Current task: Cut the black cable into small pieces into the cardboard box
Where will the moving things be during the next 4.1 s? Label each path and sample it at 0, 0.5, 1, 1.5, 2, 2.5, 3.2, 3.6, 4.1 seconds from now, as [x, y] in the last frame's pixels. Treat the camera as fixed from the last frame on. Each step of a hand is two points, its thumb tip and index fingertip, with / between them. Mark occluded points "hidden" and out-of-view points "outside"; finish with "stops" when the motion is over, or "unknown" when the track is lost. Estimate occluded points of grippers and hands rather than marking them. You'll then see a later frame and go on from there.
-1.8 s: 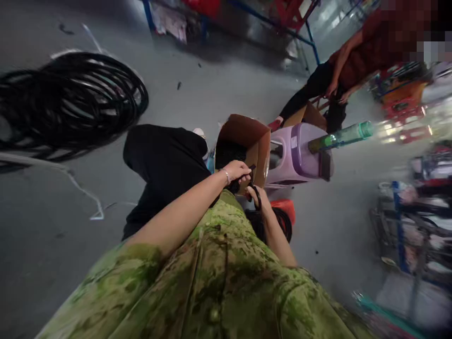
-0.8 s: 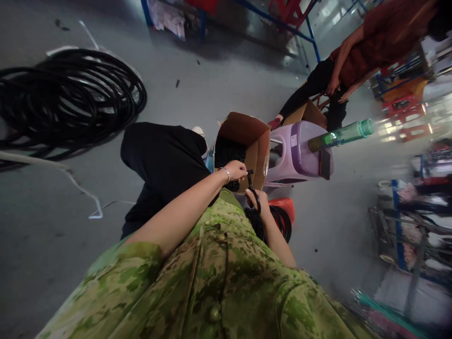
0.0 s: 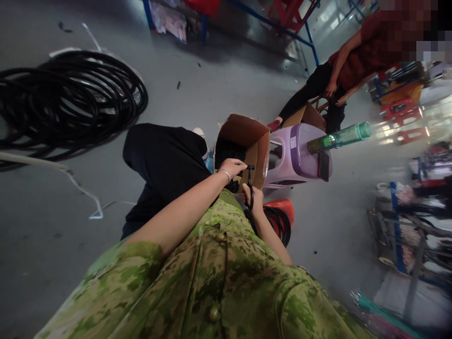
black-handled scissors: [250, 188] [251, 190] [249, 191] [245, 192] [248, 190] [244, 190] [253, 185] [241, 187] [241, 186]
black cable: [249, 168] [248, 170] [246, 172] [246, 172] [245, 172] [242, 168] [243, 163] [240, 161] [239, 163]
right hand: [244, 184]/[244, 196] [245, 183]/[241, 191] [244, 183]/[239, 193] [241, 184]/[237, 196] [243, 180]/[238, 191] [240, 184]/[237, 192] [248, 184]/[241, 182] [237, 185]/[232, 187] [235, 180]/[230, 187]

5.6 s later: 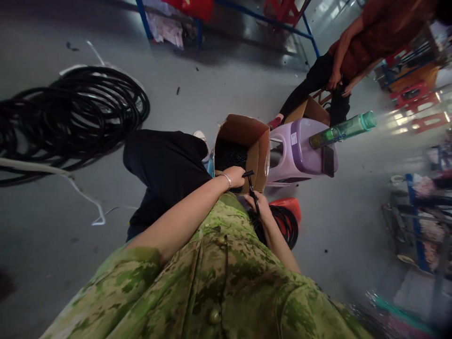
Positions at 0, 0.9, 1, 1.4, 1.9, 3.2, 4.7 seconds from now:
left hand: [243, 181]/[244, 181] [243, 181]/[245, 181] [243, 181]/[245, 181] [243, 181]/[245, 181] [243, 181]/[245, 181] [248, 167]/[247, 167] [246, 170]/[245, 170]

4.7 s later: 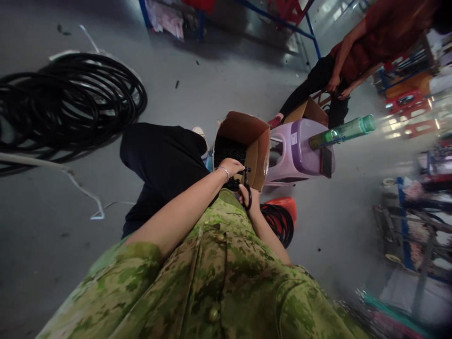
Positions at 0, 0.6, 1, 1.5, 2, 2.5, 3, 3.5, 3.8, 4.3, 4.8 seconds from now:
black-handled scissors: [247, 189] [247, 188] [245, 187] [249, 192] [252, 190] [260, 183] [260, 176] [250, 187] [247, 189] stops
black cable: [246, 169] [246, 170] [244, 169] [244, 167] [246, 167] [248, 180] [251, 171] [244, 162] [244, 165] stops
left hand: [245, 168]/[244, 168] [245, 169]/[243, 170] [244, 167]/[243, 169] [243, 164]/[245, 170] [246, 166]/[248, 172] [254, 180]/[251, 185] [254, 169]/[252, 170] [245, 160]/[244, 161] [244, 162]/[243, 164] [244, 165]/[245, 165] [243, 166]/[244, 167]
right hand: [240, 184]/[239, 195] [242, 180]/[238, 191] [240, 182]/[236, 195] [243, 187]/[240, 195] [246, 186]/[243, 192] [253, 176]/[253, 179] [257, 165]/[256, 171] [243, 182]/[243, 190] [240, 185]/[241, 194] stops

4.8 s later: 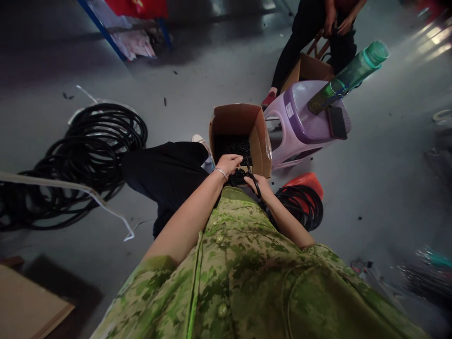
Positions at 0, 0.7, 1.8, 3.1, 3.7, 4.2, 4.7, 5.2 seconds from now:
black-handled scissors: [254, 180] [253, 179] [252, 180] [253, 166] [252, 171] [250, 172] stops
black cable: [244, 159] [243, 159] [242, 161] [241, 148] [241, 154] [241, 157] stops
left hand: [242, 158]/[245, 159] [243, 158]/[245, 159] [242, 159]/[243, 162] [241, 148]/[241, 148] [239, 153]/[241, 153] [239, 156]/[242, 158] [241, 158]/[244, 160] [240, 159]/[243, 162]
right hand: [245, 177]/[249, 185] [244, 177]/[249, 185] [242, 177]/[248, 189] [244, 165]/[248, 173] [243, 165]/[246, 175] [241, 169]/[244, 178] [244, 167]/[245, 177] [242, 169]/[244, 181]

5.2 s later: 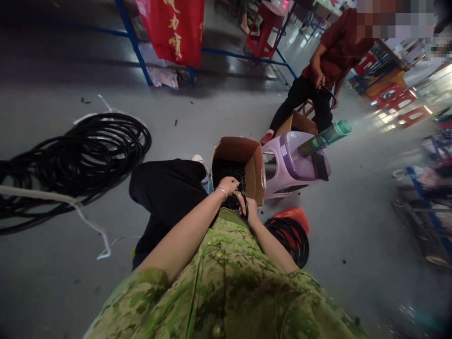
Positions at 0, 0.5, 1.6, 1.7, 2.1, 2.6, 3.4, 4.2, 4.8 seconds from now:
right hand: [238, 194]/[238, 206] [239, 193]/[238, 200] [237, 199]/[238, 211] [236, 200]/[238, 212] [236, 200]/[239, 212] [240, 194]/[239, 204] [242, 198]/[243, 208] [245, 202]/[250, 208] [243, 198]/[246, 209]

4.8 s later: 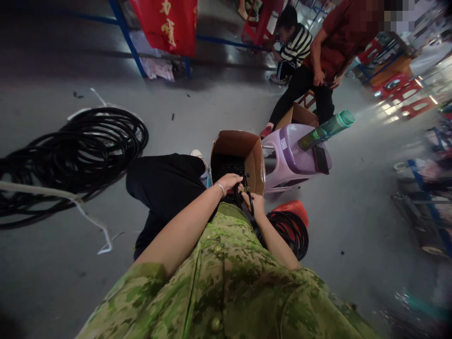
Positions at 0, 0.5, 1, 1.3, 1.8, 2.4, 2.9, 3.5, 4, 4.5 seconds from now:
right hand: [243, 192]/[246, 204] [241, 191]/[244, 201] [240, 187]/[240, 194] [240, 187]/[240, 194] [239, 186]/[237, 193] [241, 189]/[239, 199] stops

